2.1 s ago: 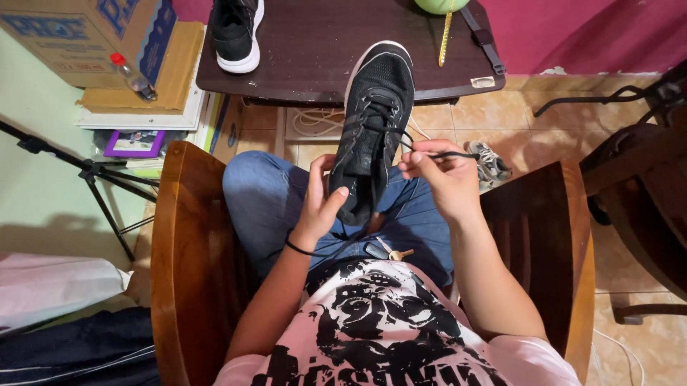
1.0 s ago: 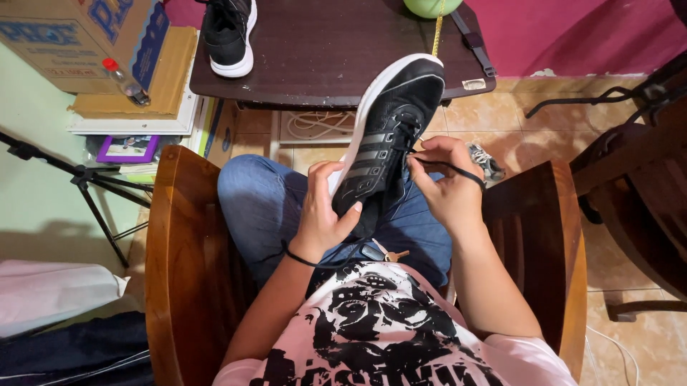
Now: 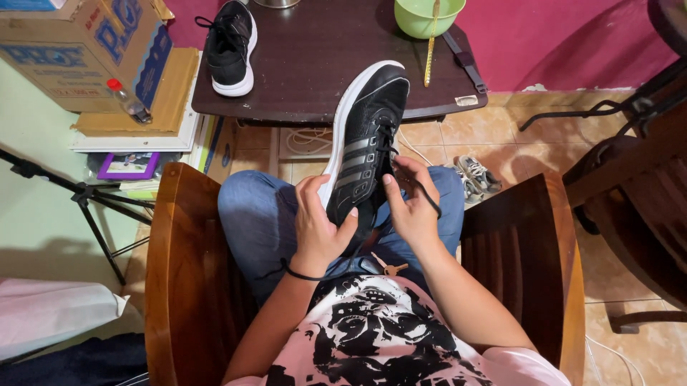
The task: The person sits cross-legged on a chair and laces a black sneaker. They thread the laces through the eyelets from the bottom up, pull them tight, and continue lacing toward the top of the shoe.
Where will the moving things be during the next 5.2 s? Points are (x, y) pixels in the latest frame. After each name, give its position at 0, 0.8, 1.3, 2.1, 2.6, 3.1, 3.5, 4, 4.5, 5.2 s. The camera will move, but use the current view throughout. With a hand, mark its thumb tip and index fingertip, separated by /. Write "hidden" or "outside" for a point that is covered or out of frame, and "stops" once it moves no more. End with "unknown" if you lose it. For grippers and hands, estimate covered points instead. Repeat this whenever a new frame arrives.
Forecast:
black sneaker with white sole: (365, 145) (369, 146) (369, 149) (371, 153) (373, 153) (370, 156) (269, 123) (208, 116) (306, 126) (307, 121)
black shoelace: (399, 161) (400, 165) (402, 167) (399, 161) (401, 164) (395, 168) (322, 194) (313, 196) (339, 163) (347, 193)
left hand: (353, 210)/(328, 176) (356, 215)/(329, 178) (357, 212)/(331, 177) (359, 213)/(333, 179) (361, 214)/(335, 179) (358, 213)/(334, 180) (278, 183)/(253, 168) (236, 185)/(200, 166) (306, 203)/(275, 173) (302, 202)/(272, 172)
right hand: (387, 176)/(399, 159) (399, 172)/(399, 160) (385, 176)/(401, 183) (398, 165)/(401, 161) (388, 173)/(411, 165) (393, 167)/(395, 161) (352, 235)/(351, 233) (349, 243)/(349, 234) (350, 217)/(351, 197) (352, 235)/(354, 232)

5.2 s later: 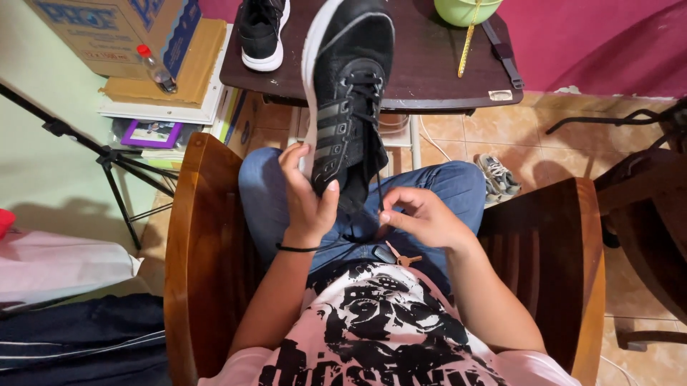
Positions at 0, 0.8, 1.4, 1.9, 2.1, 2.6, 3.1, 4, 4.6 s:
black sneaker with white sole: (347, 99) (370, 123) (374, 144) (364, 140) (373, 147) (385, 151) (387, 146) (390, 148) (395, 154)
black shoelace: (378, 177) (372, 198) (467, 198) (452, 195) (446, 194) (435, 185) (438, 173) (423, 179) (419, 183)
left hand: (334, 182)/(305, 148) (355, 178)/(332, 147) (347, 191)/(333, 156) (335, 187)/(321, 154) (339, 192)/(327, 157) (350, 196)/(334, 158) (343, 197)/(333, 158) (343, 200)/(333, 158) (353, 202)/(342, 159)
right hand: (379, 220)/(381, 217) (372, 210)/(370, 203) (625, 243)/(602, 224) unknown

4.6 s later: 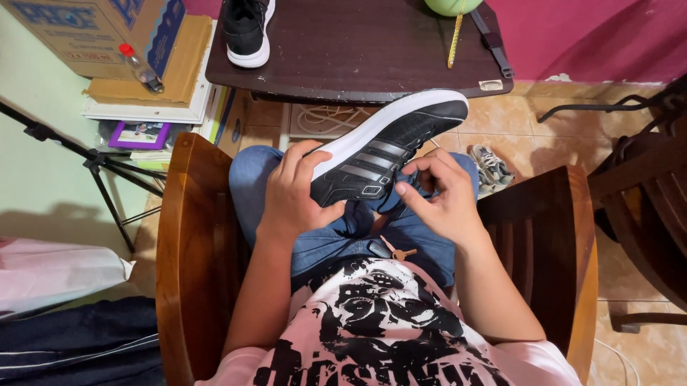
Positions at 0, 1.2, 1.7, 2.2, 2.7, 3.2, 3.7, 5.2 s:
black sneaker with white sole: (384, 148) (390, 152) (389, 142) (375, 129) (393, 132) (402, 140) (212, 72) (345, 103)
black shoelace: (410, 177) (422, 172) (409, 170) (406, 168) (415, 157) (423, 158) (320, 185) (367, 154)
left hand: (344, 199)/(331, 155) (352, 203)/(335, 162) (342, 197)/(333, 157) (340, 185)/(324, 150) (365, 197)/(340, 159) (370, 202)/(348, 162) (235, 161)/(192, 142) (337, 197)/(305, 164)
right hand: (399, 183)/(406, 172) (403, 173)/(415, 178) (413, 172)/(406, 162) (423, 164)/(421, 157) (405, 173)/(410, 150) (412, 167)/(408, 164) (371, 221)/(371, 224) (376, 195)/(383, 188)

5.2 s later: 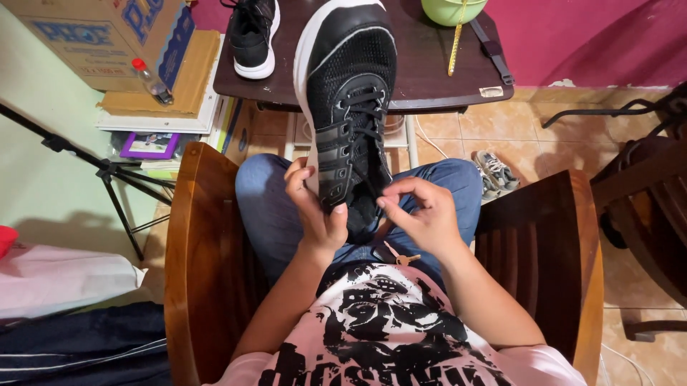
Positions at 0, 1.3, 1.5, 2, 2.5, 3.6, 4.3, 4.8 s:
black sneaker with white sole: (349, 113) (370, 113) (371, 121) (345, 107) (288, 92) (398, 143) (400, 148) (401, 149)
black shoelace: (370, 161) (391, 156) (389, 166) (432, 163) (458, 137) (425, 177) (437, 170) (446, 175)
left hand: (342, 203)/(310, 171) (359, 195)/(326, 170) (358, 192)/(327, 168) (320, 179)/(297, 155) (276, 171)/(260, 147) (355, 186)/(343, 162) (354, 187)/(350, 165) (354, 188)/(350, 166)
right hand: (380, 201)/(387, 194) (373, 196)/(386, 176) (381, 192)/(385, 188) (493, 194)/(479, 195) (588, 156)/(588, 109) (411, 186)/(410, 182) (425, 167)/(437, 163) (433, 171)/(450, 171)

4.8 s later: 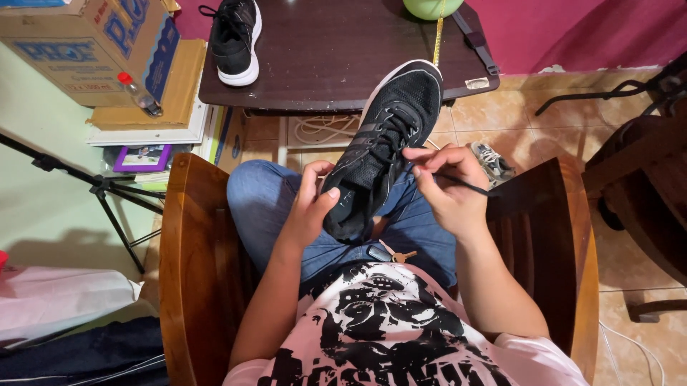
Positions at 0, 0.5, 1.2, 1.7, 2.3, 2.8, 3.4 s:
black sneaker with white sole: (383, 148) (389, 154) (391, 153) (385, 143) (364, 134) (374, 143) (290, 106)
black shoelace: (427, 172) (430, 170) (426, 178) (421, 171) (388, 166) (396, 164) (337, 185)
left hand: (338, 190)/(334, 168) (345, 194)/(341, 173) (339, 193)/(344, 170) (349, 195)/(334, 168) (345, 189)/(319, 163) (357, 201)/(331, 168) (289, 173)/(258, 157)
right hand: (413, 169)/(431, 167) (419, 167)/(434, 160) (407, 183)/(429, 167) (406, 169)/(424, 164) (380, 192)/(388, 189) (393, 175)/(393, 166) (349, 220)/(347, 219)

